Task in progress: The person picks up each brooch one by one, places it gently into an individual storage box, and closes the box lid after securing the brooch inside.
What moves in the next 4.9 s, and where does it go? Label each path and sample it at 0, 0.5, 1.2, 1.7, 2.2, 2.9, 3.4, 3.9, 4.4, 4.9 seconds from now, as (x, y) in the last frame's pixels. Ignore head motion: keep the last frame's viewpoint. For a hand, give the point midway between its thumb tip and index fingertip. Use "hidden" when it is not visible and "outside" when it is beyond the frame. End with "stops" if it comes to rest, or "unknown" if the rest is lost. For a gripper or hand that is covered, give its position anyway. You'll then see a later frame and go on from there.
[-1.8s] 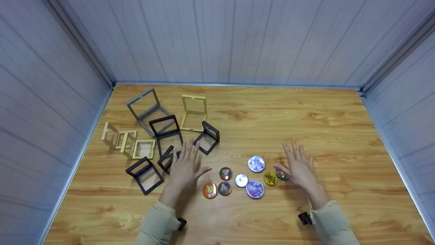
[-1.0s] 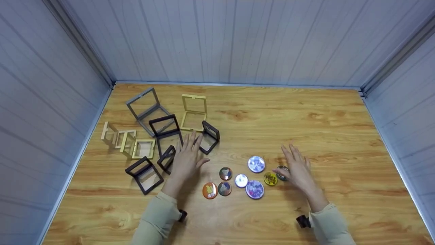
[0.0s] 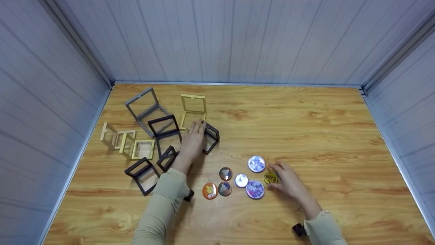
small black hinged display box: (209, 137) (210, 138) (211, 142) (214, 143) (219, 146) (225, 151) (229, 152) stops
yellow round brooch: (271, 178) (271, 179) (270, 180) (269, 182) (268, 182) (263, 178) (254, 168) (245, 161) (239, 157) (236, 154)
left hand: (203, 129) (204, 127) (201, 129) (204, 131) (209, 136) (217, 141) (222, 142) (224, 143) stops
right hand: (266, 174) (265, 179) (265, 180) (264, 182) (263, 182) (258, 176) (250, 167) (240, 159) (235, 154) (232, 152)

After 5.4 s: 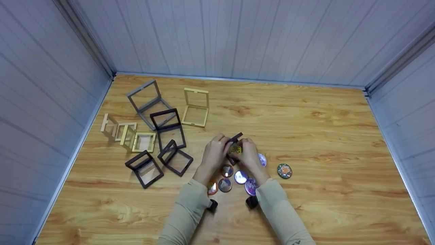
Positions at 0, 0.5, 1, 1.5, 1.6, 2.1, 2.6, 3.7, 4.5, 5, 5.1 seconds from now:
left hand: (229, 140) (229, 140) (229, 140) (229, 140) (229, 140) (230, 142) (233, 148) (235, 158) (235, 156) (217, 152) (212, 151)
right hand: (232, 148) (232, 148) (237, 151) (242, 152) (242, 152) (241, 153) (241, 153) (241, 152) (244, 151) (239, 156) (238, 157)

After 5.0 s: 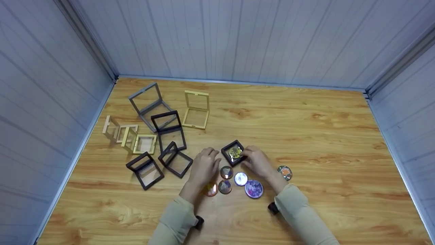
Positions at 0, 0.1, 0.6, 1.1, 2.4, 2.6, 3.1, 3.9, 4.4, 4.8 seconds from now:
small black hinged display box: (234, 153) (234, 153) (233, 152) (234, 152) (253, 143) (257, 142) (267, 139) (282, 136) (292, 133) (298, 132)
yellow round brooch: (235, 152) (235, 153) (234, 152) (234, 152) (253, 142) (257, 141) (267, 138) (282, 135) (292, 133) (298, 132)
small black hinged display box: (175, 160) (175, 160) (175, 160) (175, 160) (186, 159) (189, 158) (198, 157) (210, 153) (215, 153) (218, 153)
left hand: (217, 154) (212, 153) (185, 149) (165, 150) (172, 151) (175, 151) (185, 149) (198, 144) (203, 143) (206, 143)
right hand: (239, 157) (238, 158) (233, 162) (233, 160) (251, 149) (254, 149) (263, 145) (278, 141) (287, 139) (293, 137)

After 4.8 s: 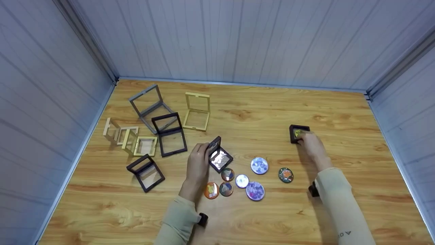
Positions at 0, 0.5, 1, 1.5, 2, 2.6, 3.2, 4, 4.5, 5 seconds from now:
right hand: (294, 139) (300, 138) (302, 137) (293, 138) (275, 152) (253, 169) (241, 178) (239, 181) (240, 180) (238, 174)

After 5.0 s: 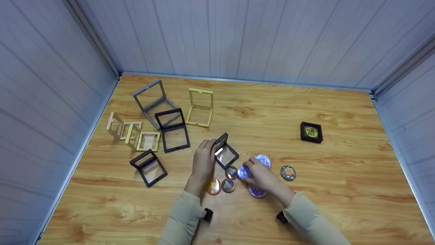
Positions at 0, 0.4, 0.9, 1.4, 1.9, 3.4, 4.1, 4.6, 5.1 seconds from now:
small blue-violet round brooch: (243, 173) (237, 165) (231, 159) (227, 156) stops
left hand: (214, 141) (214, 141) (214, 141) (214, 141) (214, 142) (214, 141) (215, 142) (219, 147) (223, 152)
right hand: (241, 171) (234, 164) (229, 158) (225, 155) (223, 154) (234, 154) stops

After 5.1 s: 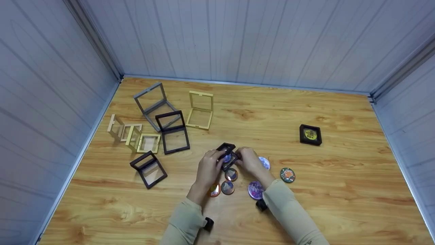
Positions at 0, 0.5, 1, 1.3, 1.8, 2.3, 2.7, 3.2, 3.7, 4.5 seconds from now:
small black hinged display box: (226, 156) (225, 155) (225, 155) (225, 155) (225, 156) (224, 156) (224, 157) (230, 155) (241, 150) (258, 143)
small blue-violet round brooch: (226, 157) (225, 155) (225, 156) (225, 156) (225, 156) (224, 156) (225, 156) (230, 154) (241, 149) (258, 143)
left hand: (223, 154) (226, 162) (226, 166) (225, 166) (226, 166) (214, 161) (196, 158) (167, 152) (148, 152) (137, 159)
right hand: (234, 158) (234, 158) (233, 158) (233, 158) (233, 156) (228, 161) (226, 165) (231, 162) (241, 157) (258, 150)

